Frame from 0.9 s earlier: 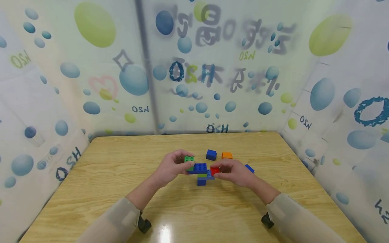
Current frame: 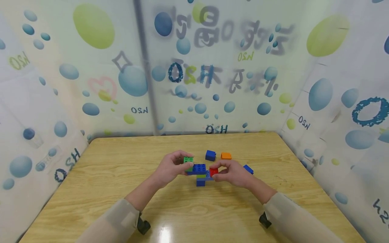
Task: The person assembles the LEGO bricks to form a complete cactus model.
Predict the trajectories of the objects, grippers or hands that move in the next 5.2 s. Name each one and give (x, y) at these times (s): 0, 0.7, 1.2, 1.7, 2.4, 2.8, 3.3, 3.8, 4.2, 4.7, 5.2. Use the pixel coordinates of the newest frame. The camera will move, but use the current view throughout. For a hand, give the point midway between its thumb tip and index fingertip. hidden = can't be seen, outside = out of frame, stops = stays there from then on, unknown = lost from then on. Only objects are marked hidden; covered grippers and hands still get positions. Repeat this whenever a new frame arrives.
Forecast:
green LEGO brick: (188, 162) (188, 162) (188, 162) (183, 165) (184, 164) (186, 164) (187, 163) (188, 163) (189, 162) (187, 160) (179, 156)
left hand: (190, 161) (190, 161) (189, 161) (189, 164) (191, 165) (194, 166) (195, 167) (195, 168) (196, 166) (196, 163) (188, 155)
right hand: (209, 174) (207, 173) (207, 173) (207, 173) (206, 172) (206, 172) (205, 172) (205, 173) (205, 171) (205, 170) (202, 165)

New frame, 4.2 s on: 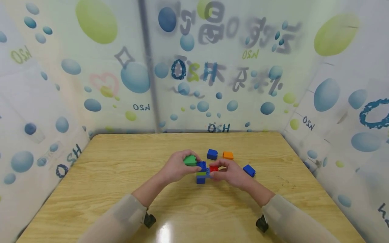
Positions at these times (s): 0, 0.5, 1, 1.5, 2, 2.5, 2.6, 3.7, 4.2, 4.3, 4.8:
green LEGO brick: (190, 161) (188, 159) (181, 154) (179, 155) (183, 154) (187, 156) (189, 158) stops
left hand: (197, 165) (197, 162) (190, 153) (184, 151) (184, 153) (186, 157) (188, 158) (189, 159) stops
right hand: (207, 170) (207, 169) (203, 164) (197, 165) (197, 165) (197, 165) (197, 165) (198, 165) (197, 165) (197, 165) (213, 160)

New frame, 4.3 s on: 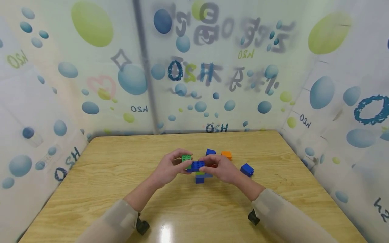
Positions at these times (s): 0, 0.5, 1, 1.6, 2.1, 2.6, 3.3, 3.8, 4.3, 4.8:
square blue LEGO brick: (247, 169) (247, 169) (247, 169) (246, 170) (247, 170) (246, 170) (232, 163) (221, 162) (218, 164) (218, 165)
right hand: (196, 165) (212, 160) (236, 157) (245, 168) (244, 170) (244, 170) (227, 162) (216, 162) (212, 164) (212, 161)

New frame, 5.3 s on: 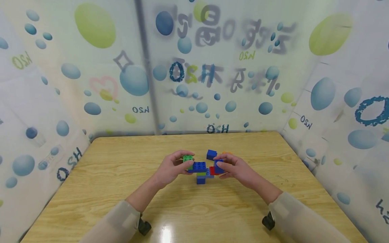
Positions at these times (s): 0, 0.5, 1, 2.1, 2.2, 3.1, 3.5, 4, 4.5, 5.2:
orange LEGO brick: (227, 157) (227, 157) (227, 157) (228, 156) (227, 156) (223, 149) (212, 152) (204, 159) stops
right hand: (213, 161) (222, 157) (233, 151) (225, 157) (226, 157) (221, 147) (209, 150) (199, 158) stops

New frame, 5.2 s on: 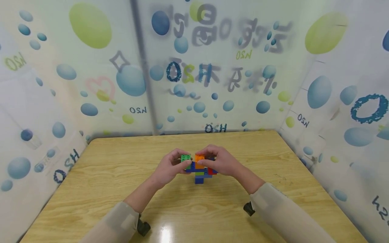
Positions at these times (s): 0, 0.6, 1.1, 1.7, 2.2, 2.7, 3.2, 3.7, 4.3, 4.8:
square blue LEGO brick: (210, 155) (210, 155) (210, 155) (210, 155) (210, 155) (210, 155) (210, 154) (213, 152) (219, 143) (218, 140)
right hand: (195, 158) (195, 158) (194, 159) (208, 150) (219, 151) (211, 151) (209, 153) (213, 152) (218, 143) (215, 137)

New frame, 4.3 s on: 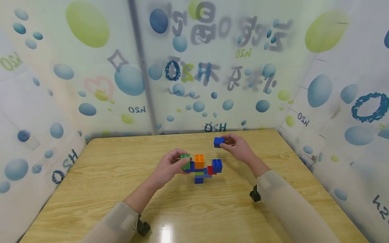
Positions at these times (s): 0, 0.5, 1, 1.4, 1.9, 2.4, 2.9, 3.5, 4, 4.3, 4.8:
square blue LEGO brick: (219, 142) (217, 139) (208, 142) (203, 149) (200, 153) stops
left hand: (186, 157) (186, 157) (186, 157) (186, 156) (186, 156) (186, 157) (186, 157) (186, 157) (186, 157) (184, 156) (184, 166)
right hand: (217, 142) (215, 137) (205, 140) (199, 146) (195, 150) (195, 149) (193, 150) (193, 150) (193, 150) (205, 148) (214, 165)

